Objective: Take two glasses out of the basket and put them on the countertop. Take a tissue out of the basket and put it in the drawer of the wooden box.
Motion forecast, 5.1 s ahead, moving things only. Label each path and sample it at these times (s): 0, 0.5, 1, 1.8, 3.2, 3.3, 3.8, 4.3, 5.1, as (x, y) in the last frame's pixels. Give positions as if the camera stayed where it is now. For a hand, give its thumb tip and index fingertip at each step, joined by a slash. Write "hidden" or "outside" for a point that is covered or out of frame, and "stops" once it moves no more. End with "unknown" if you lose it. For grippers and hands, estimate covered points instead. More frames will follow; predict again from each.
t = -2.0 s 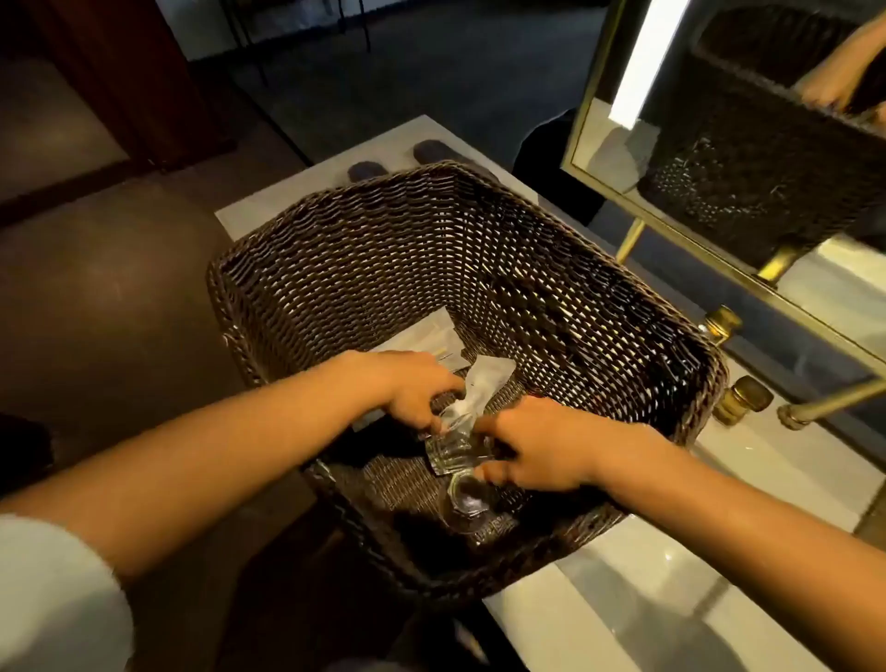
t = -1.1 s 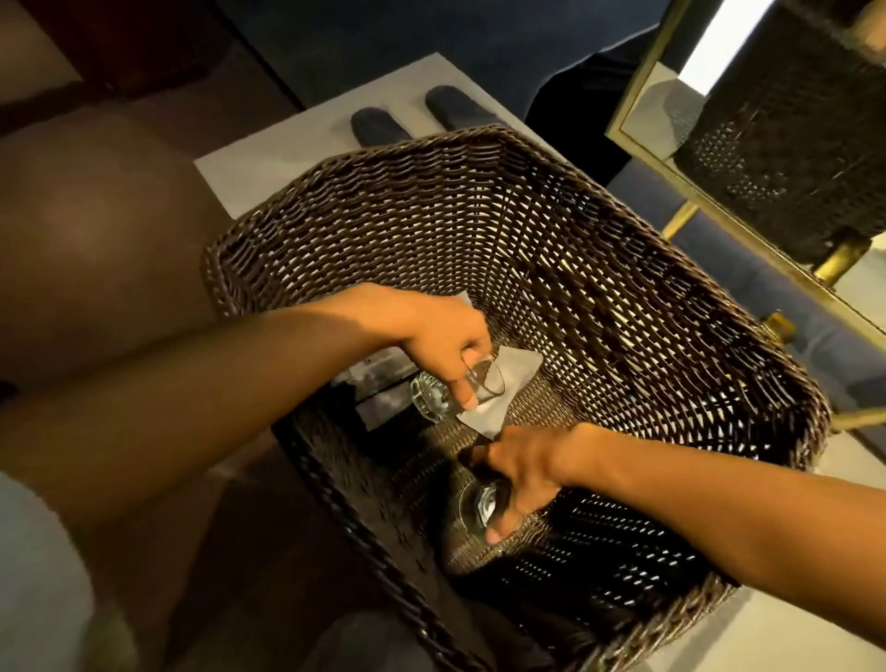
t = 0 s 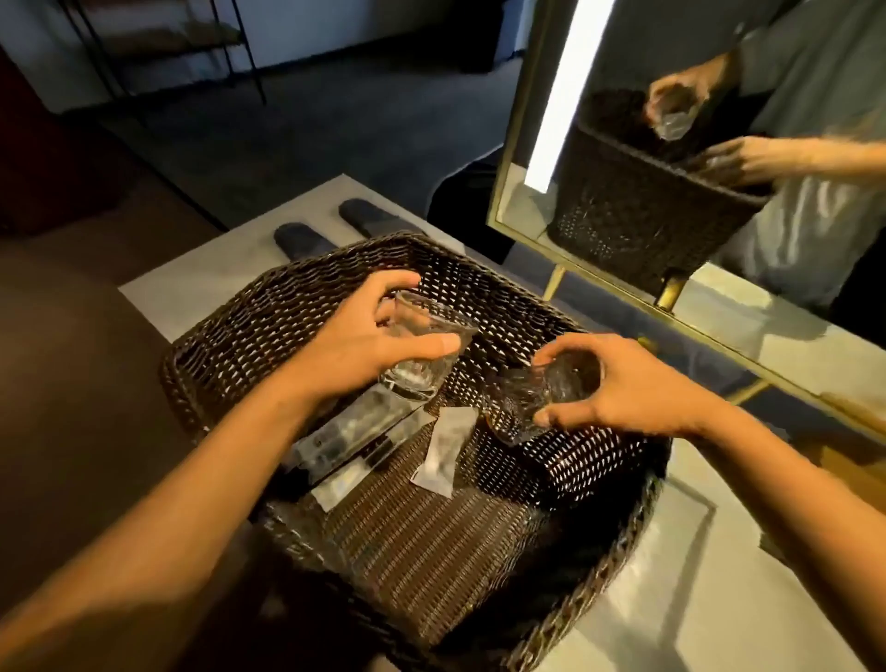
clear drinking glass: (422, 346) (798, 489) outside outside outside outside outside outside outside
clear drinking glass: (543, 394) outside outside outside outside outside outside outside outside
left hand: (456, 349)/(428, 277) outside/(789, 405) outside outside outside outside outside outside outside
right hand: (536, 423)/(531, 368) outside unknown

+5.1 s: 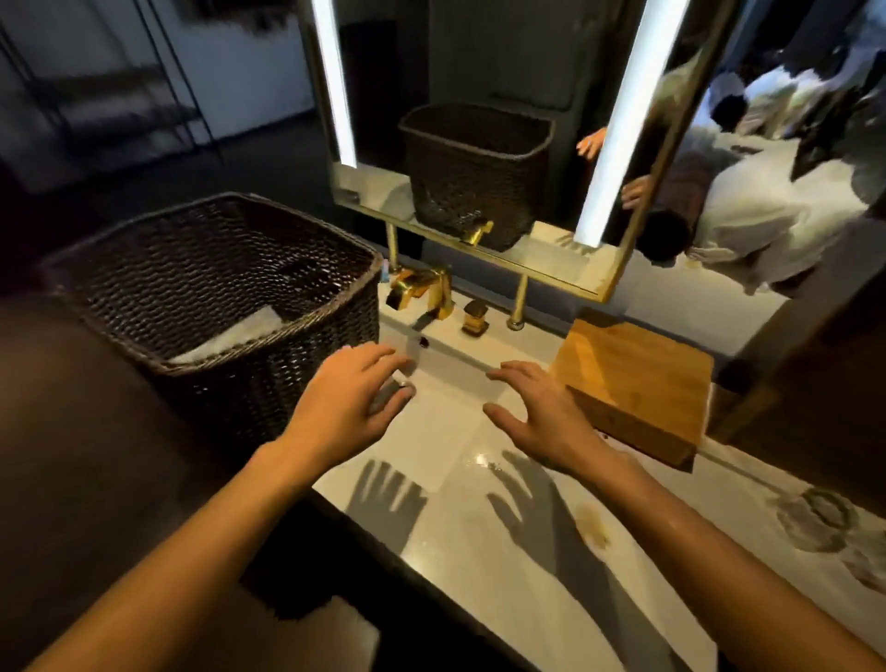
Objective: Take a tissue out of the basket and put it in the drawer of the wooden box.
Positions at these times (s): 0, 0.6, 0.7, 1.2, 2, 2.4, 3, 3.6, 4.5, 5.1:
white tissue packets: (233, 335) (233, 335) (233, 335) (233, 335) (233, 335) (207, 336) (216, 335) (216, 332) (200, 327) (206, 324)
left hand: (409, 390)/(407, 361) (135, 354)/(166, 343) (122, 342)/(152, 333) (104, 323)/(127, 318) (98, 311)/(130, 315) (96, 312)/(131, 314) (91, 310)/(135, 316) (90, 308)/(134, 317) (87, 306)/(129, 310) (88, 306)/(126, 306)
right hand: (486, 405)/(487, 373) (248, 341)/(265, 332) (246, 339)/(263, 332) (232, 330)/(263, 356) (291, 355)/(270, 355) (274, 368)/(262, 363) (246, 366)/(239, 368) (224, 352)/(211, 351) (211, 361)/(198, 341) (213, 357)/(202, 342)

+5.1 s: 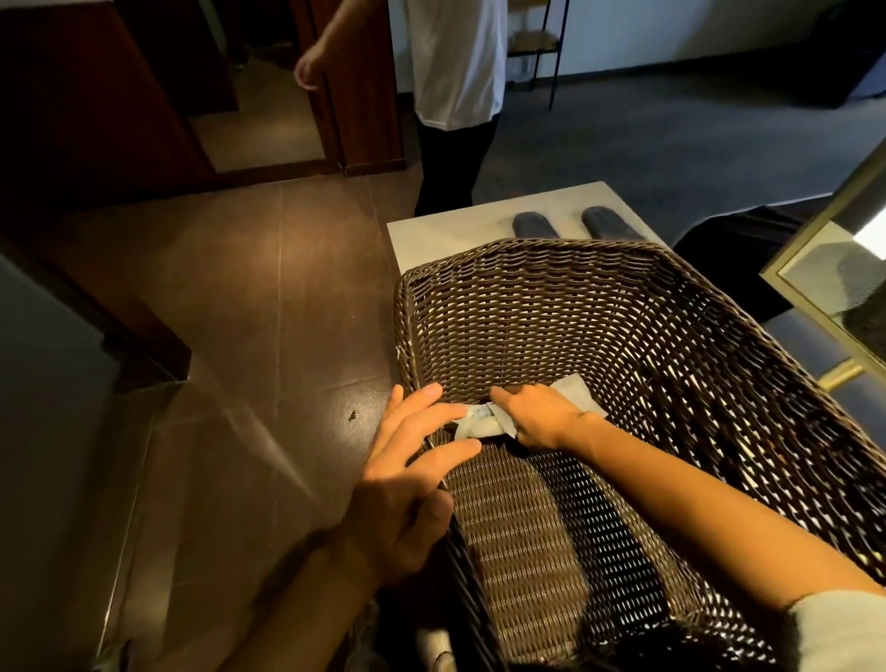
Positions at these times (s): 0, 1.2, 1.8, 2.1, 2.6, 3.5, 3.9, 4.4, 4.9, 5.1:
white tissue packets: (523, 410) (703, 504) outside outside hidden hidden hidden hidden hidden hidden
left hand: (449, 460)/(480, 431) (454, 470)/(471, 455) outside outside outside outside outside outside outside outside
right hand: (500, 433)/(497, 404) (728, 513)/(694, 469) outside/(819, 659) outside outside outside outside outside outside outside

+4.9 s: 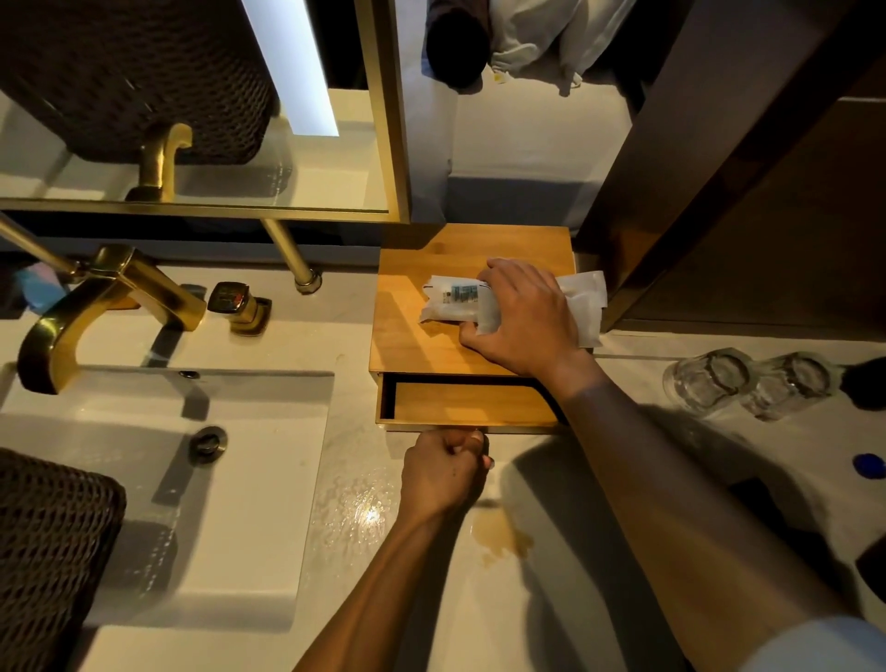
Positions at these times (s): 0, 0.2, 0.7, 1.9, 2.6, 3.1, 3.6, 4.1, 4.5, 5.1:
white tissue packets: (512, 305) (514, 305) (514, 303) (473, 407) (477, 422) (469, 404) (475, 411) (473, 409) (474, 416) (483, 417)
wooden box drawer: (471, 407) (471, 414) (472, 423) (479, 425) stops
left hand: (478, 432)/(491, 461) (479, 445)/(490, 471) (482, 466)/(487, 490) (418, 540)/(422, 454) (465, 498)/(445, 425) (458, 471)/(433, 403) (457, 466)/(431, 388) (460, 461)/(440, 376) (470, 465)/(436, 379) (459, 315)/(448, 265)
right hand: (459, 325)/(479, 276) (460, 325)/(480, 276) (461, 323)/(483, 282) (449, 446)/(449, 395) (464, 496)/(492, 419) (441, 443)/(482, 371) (439, 466)/(476, 390) (443, 432)/(472, 387) (471, 430)/(489, 380) (476, 471)/(463, 475)

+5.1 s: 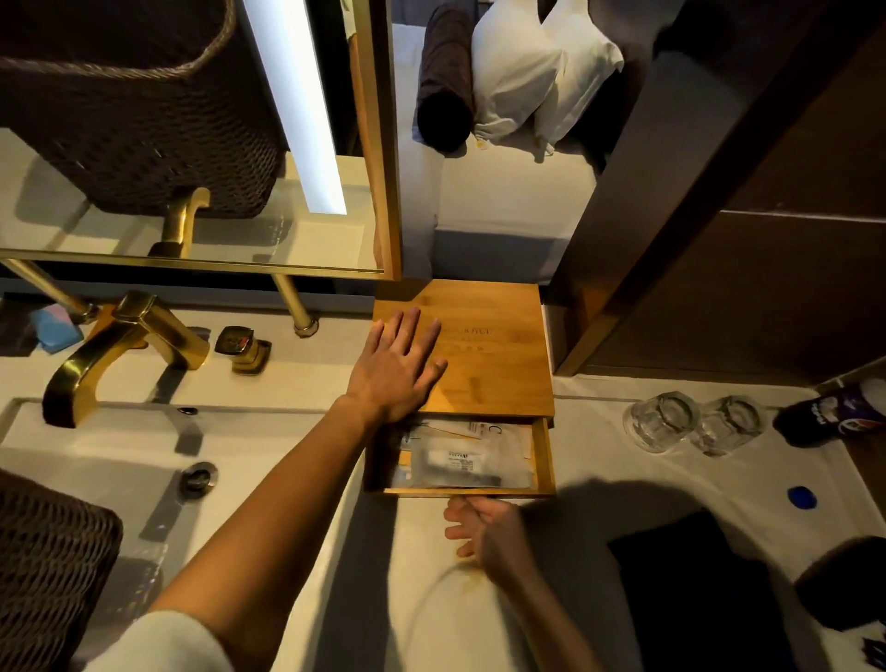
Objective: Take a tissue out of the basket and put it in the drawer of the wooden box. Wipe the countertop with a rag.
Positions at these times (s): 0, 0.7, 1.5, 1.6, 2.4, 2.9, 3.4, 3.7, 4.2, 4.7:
wooden box drawer: (464, 460) (462, 452) (465, 423) (463, 420) stops
purple rag: (699, 596) (699, 596) (699, 596) (699, 596) (699, 596) (699, 596) (708, 634) (678, 661) (535, 648) (519, 630)
left hand: (442, 359)/(434, 316) (441, 355)/(436, 312) (442, 354)/(435, 311) (441, 356)/(435, 312) (437, 365)/(429, 322) (379, 551)/(371, 495) outside/(306, 624) outside/(302, 621) outside/(295, 618) outside/(284, 614)
right hand: (456, 501)/(445, 505) (459, 488)/(449, 493) (454, 432)/(448, 438) (454, 428)/(448, 433) (453, 434)/(458, 461) (646, 581)/(654, 542) (665, 615)/(690, 561) (628, 635)/(664, 583) (483, 627)/(520, 569) (478, 625)/(499, 564)

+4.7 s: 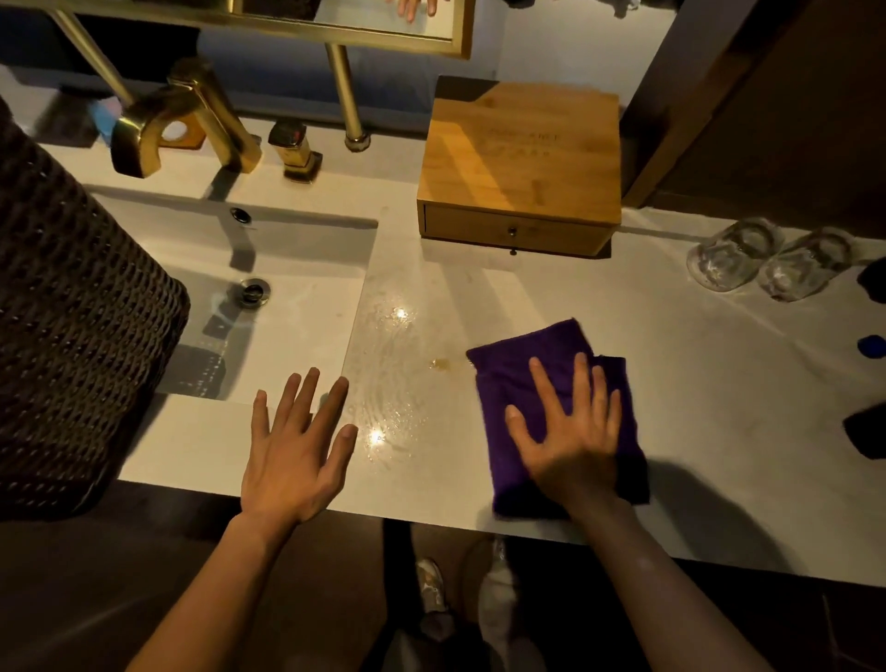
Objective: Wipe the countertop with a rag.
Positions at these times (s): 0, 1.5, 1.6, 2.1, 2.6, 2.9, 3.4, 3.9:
purple rag: (556, 418) (643, 421) (623, 388) (465, 440) (500, 342) (486, 454) (709, 415) (719, 413)
left hand: (347, 426)/(338, 379) (344, 423)/(331, 385) (344, 423)/(332, 386) (341, 426)/(324, 383) (346, 429)/(328, 387) (350, 439)/(334, 401) (409, 489)/(396, 451) (417, 503)/(395, 459)
right hand: (517, 411)/(543, 366) (591, 404)/(620, 364) (569, 362)/(608, 329) (422, 482)/(416, 422) (443, 340)/(467, 295) (457, 490)/(445, 428) (696, 409)/(722, 367) (707, 401)/(740, 364)

